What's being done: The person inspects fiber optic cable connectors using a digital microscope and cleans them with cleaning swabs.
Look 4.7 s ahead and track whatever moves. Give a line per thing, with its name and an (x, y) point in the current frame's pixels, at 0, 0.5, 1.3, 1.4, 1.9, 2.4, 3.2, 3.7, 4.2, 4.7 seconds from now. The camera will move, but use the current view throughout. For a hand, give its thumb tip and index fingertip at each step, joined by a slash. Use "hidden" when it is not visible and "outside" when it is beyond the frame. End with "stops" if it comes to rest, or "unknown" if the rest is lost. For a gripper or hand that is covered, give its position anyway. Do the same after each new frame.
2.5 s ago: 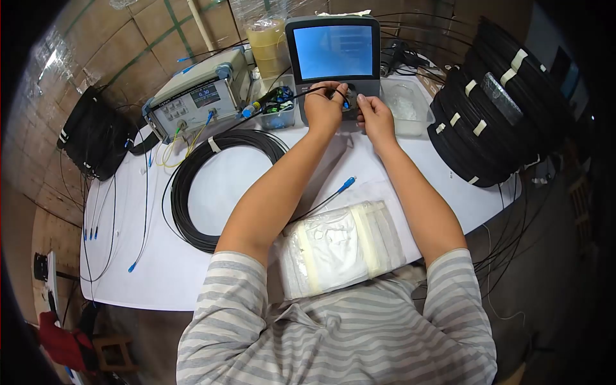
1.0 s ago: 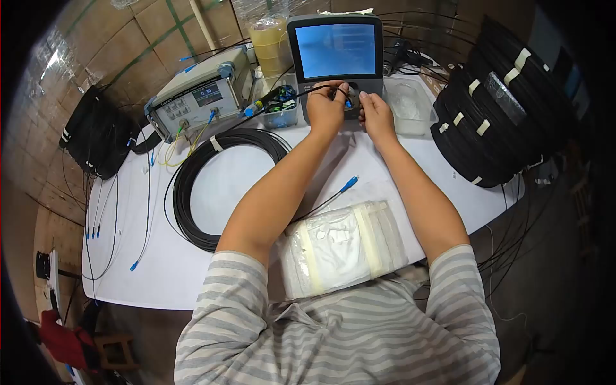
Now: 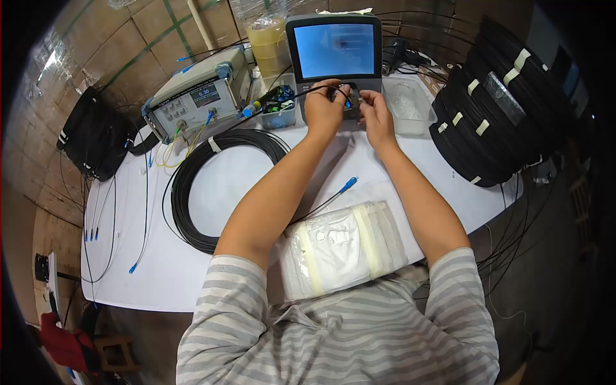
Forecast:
right hand: (357, 104)/(361, 99) (343, 110)/(353, 89) (347, 108)/(353, 90) (348, 108)/(352, 89) (343, 110)/(349, 93) (343, 110)/(347, 102) (359, 98)/(360, 93) (358, 95)/(358, 99) (360, 95)/(358, 102) (361, 93)/(361, 97)

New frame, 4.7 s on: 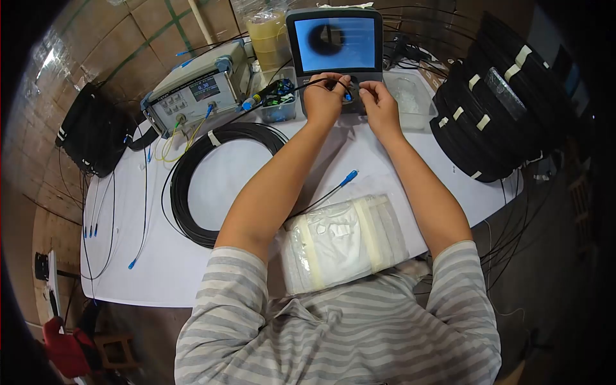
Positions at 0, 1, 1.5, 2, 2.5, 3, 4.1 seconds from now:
black fiber cable end with blue connector: (347, 96) (347, 97) (348, 97) (347, 96) (344, 230) (337, 233) (334, 230)
left hand: (348, 79)/(342, 82) (346, 76)/(342, 78) (347, 78)/(342, 80) (343, 83)/(341, 80) (355, 92)/(349, 76) (361, 101)/(360, 88) (363, 96)/(358, 85)
right hand: (361, 86)/(361, 90) (361, 88)/(358, 101) (361, 88)/(359, 100) (349, 105)/(351, 95) (346, 233)/(340, 229) (338, 241)/(340, 234) (336, 236)/(338, 229)

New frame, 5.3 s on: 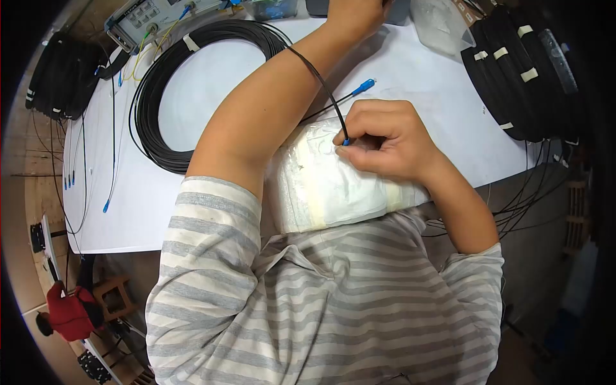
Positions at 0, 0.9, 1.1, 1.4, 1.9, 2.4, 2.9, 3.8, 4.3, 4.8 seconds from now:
black fiber cable end with blue connector: (346, 142) (346, 138) (344, 144) (345, 143) (343, 144) (344, 144) (346, 138) (347, 140) (344, 143) outside
right hand: (348, 154)/(345, 145) (347, 150)/(344, 142) (348, 153)/(344, 144) (347, 153)/(344, 144) (345, 154)/(349, 145) (346, 152)/(345, 145) (346, 149)/(349, 142) (349, 149)/(346, 142) (344, 151)/(351, 144) outside

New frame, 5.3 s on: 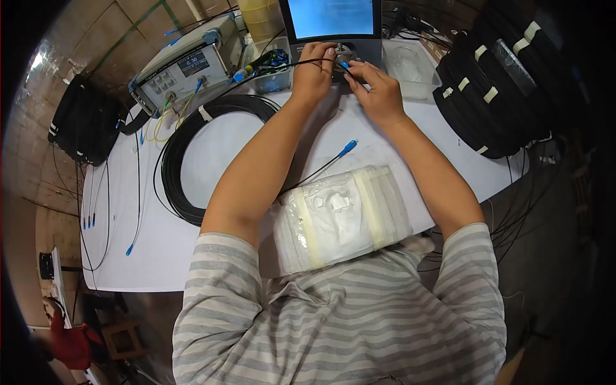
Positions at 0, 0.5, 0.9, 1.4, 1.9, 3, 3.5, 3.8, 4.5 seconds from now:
right hand: (349, 78)/(351, 69) (344, 71)/(348, 65) (351, 71)/(356, 52) (357, 54)/(356, 67) (358, 54)/(356, 64) stops

